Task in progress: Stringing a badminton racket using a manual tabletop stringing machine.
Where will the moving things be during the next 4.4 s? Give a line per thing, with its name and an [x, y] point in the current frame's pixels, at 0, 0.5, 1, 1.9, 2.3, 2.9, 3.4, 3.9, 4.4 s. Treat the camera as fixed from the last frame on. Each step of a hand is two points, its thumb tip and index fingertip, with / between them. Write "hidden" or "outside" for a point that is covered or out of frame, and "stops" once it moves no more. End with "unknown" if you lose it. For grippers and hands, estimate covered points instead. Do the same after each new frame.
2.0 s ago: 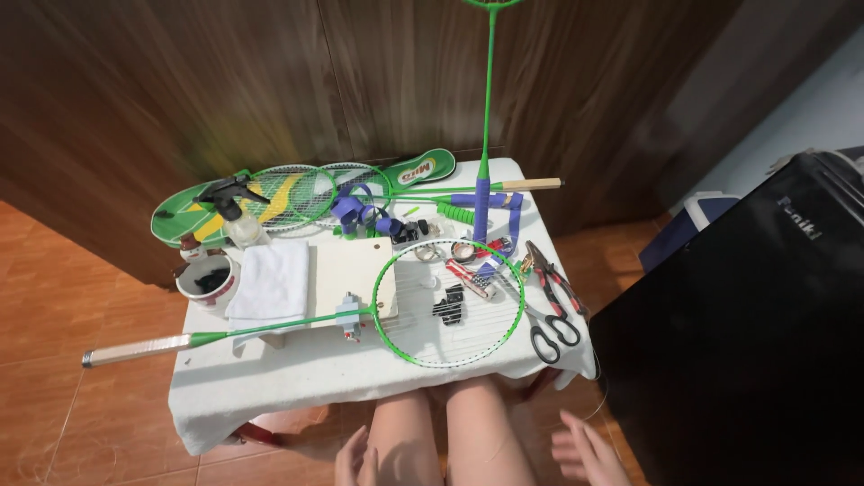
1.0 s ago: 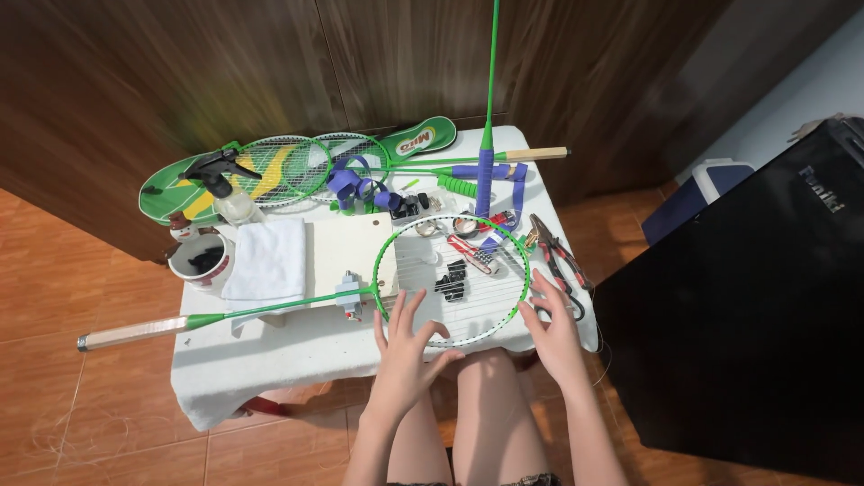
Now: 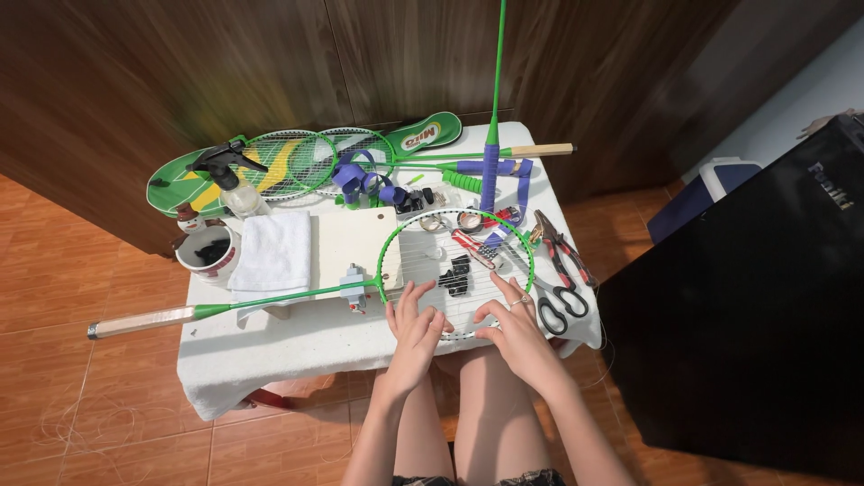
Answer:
left hand: [442, 318]/[449, 333] [434, 312]/[450, 320] [436, 309]/[448, 322] [429, 304]/[450, 325] [430, 304]/[452, 323] [432, 302]/[437, 307] [417, 284]/[438, 313] [419, 290]/[432, 301] [421, 286]/[439, 308]
right hand: [477, 333]/[483, 323] [476, 332]/[477, 313] [471, 329]/[478, 317] [471, 340]/[467, 304] [467, 320]/[463, 304] [471, 281]/[463, 303] [469, 280]/[462, 296] [463, 285]/[466, 305] [461, 290]/[463, 303]

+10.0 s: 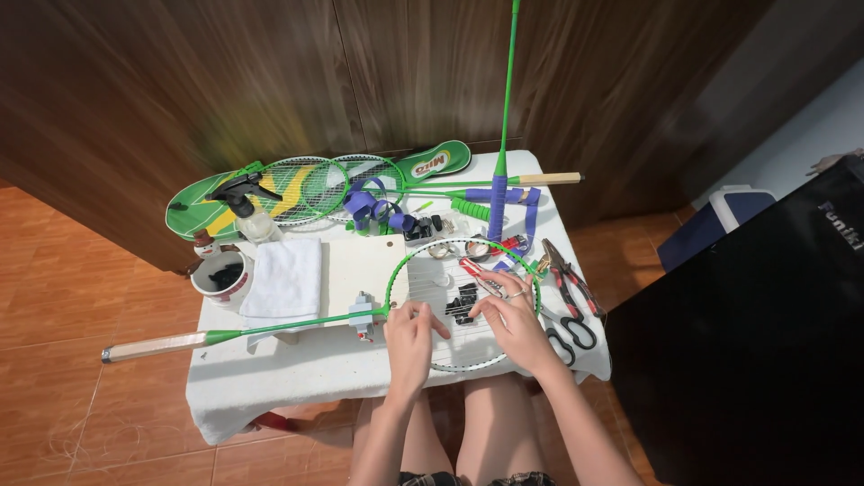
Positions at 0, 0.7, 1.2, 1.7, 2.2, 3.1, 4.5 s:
left hand: [428, 308]/[444, 335] [427, 307]/[441, 316] [422, 290]/[436, 327] [420, 287]/[438, 328] [422, 292]/[436, 312] [408, 283]/[430, 318] [418, 274]/[431, 312]
right hand: [481, 305]/[476, 318] [469, 305]/[471, 319] [484, 292]/[475, 303] [487, 293]/[480, 307] [470, 295]/[475, 307] [489, 283]/[482, 300] [501, 278]/[492, 290]

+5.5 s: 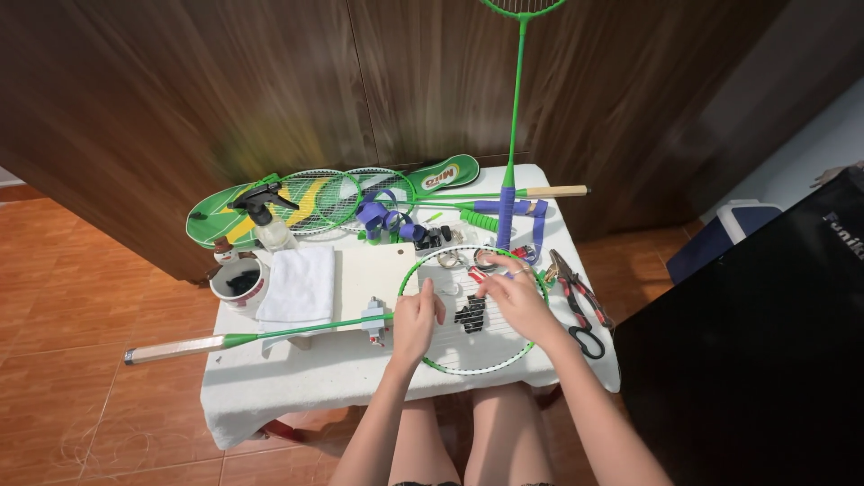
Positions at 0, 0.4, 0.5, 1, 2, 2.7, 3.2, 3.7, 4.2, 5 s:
left hand: [430, 282]/[440, 322] [426, 281]/[433, 321] [424, 280]/[434, 321] [430, 285]/[446, 296] [423, 273]/[419, 314] [417, 274]/[433, 307] [419, 271]/[428, 309] [418, 273]/[421, 315] [418, 273]/[433, 307] [420, 264]/[418, 302]
right hand: [486, 285]/[483, 297] [501, 273]/[489, 288] [494, 275]/[484, 291] [457, 284]/[461, 295] [516, 259]/[505, 257] [457, 287]/[462, 301] [479, 272]/[477, 287] [509, 262]/[499, 273] [457, 284]/[462, 300] [485, 266]/[478, 264]

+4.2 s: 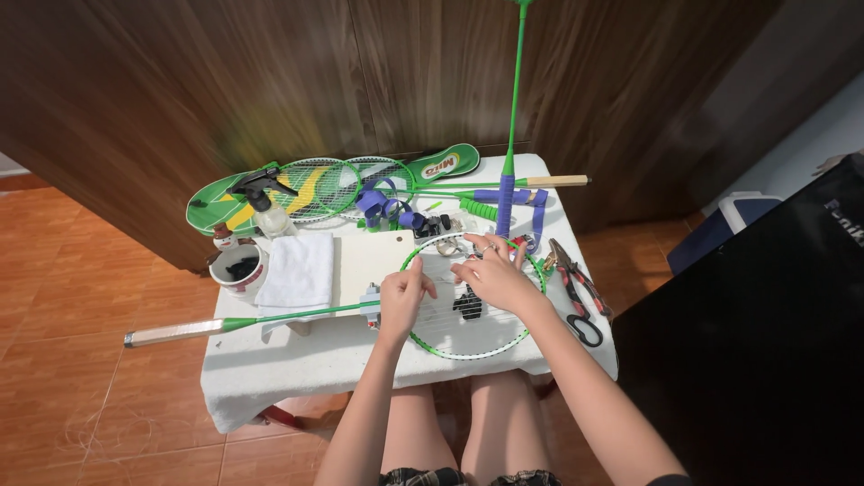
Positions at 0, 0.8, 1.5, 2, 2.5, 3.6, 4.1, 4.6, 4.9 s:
left hand: [418, 259]/[433, 293] [420, 250]/[418, 288] [419, 252]/[431, 288] [418, 251]/[425, 283] [410, 250]/[406, 283] [434, 253]/[437, 267] [425, 255]/[405, 280] stops
right hand: [456, 271]/[461, 286] [485, 252]/[477, 251] [463, 265]/[460, 273] [470, 247]/[469, 264] [491, 252]/[481, 253] [467, 255]/[466, 257] [484, 262]/[479, 263] [474, 257]/[470, 263] [477, 267]/[478, 263]

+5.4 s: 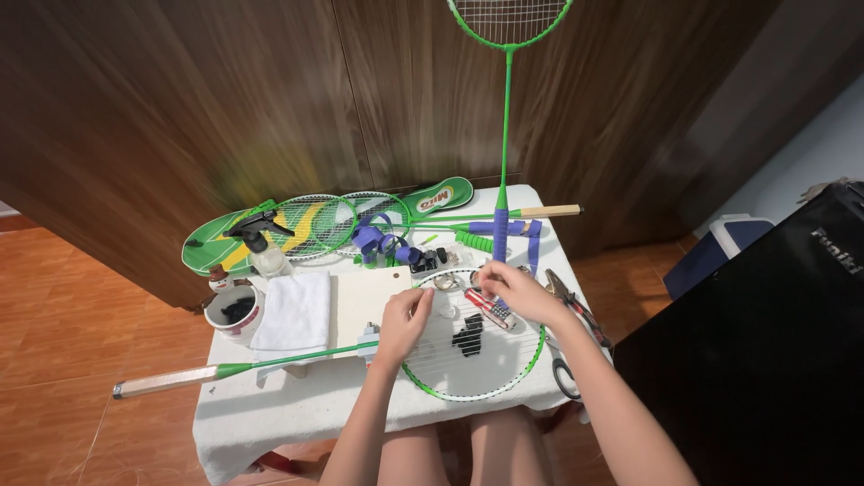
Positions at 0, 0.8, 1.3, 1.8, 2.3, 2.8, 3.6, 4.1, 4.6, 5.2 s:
white racket string: [468, 313] [469, 310] [468, 312] [467, 313] [463, 315] [469, 310] [463, 312] [462, 312] [464, 310] [472, 340]
left hand: [429, 291]/[425, 309] [420, 285]/[412, 310] [420, 286]/[417, 308] [412, 285]/[423, 290] [419, 288]/[433, 291] [415, 287]/[420, 303] [417, 284]/[426, 279] [414, 285]/[425, 279] [414, 282]/[424, 277] [391, 298]/[397, 286]
right hand: [483, 284]/[483, 287] [474, 281]/[469, 291] [484, 272]/[477, 284] [473, 284]/[474, 288] [454, 269]/[455, 282] [484, 262]/[480, 264] [477, 285]/[476, 287] [443, 271]/[443, 290] [448, 256]/[452, 276] [536, 321]/[534, 304]

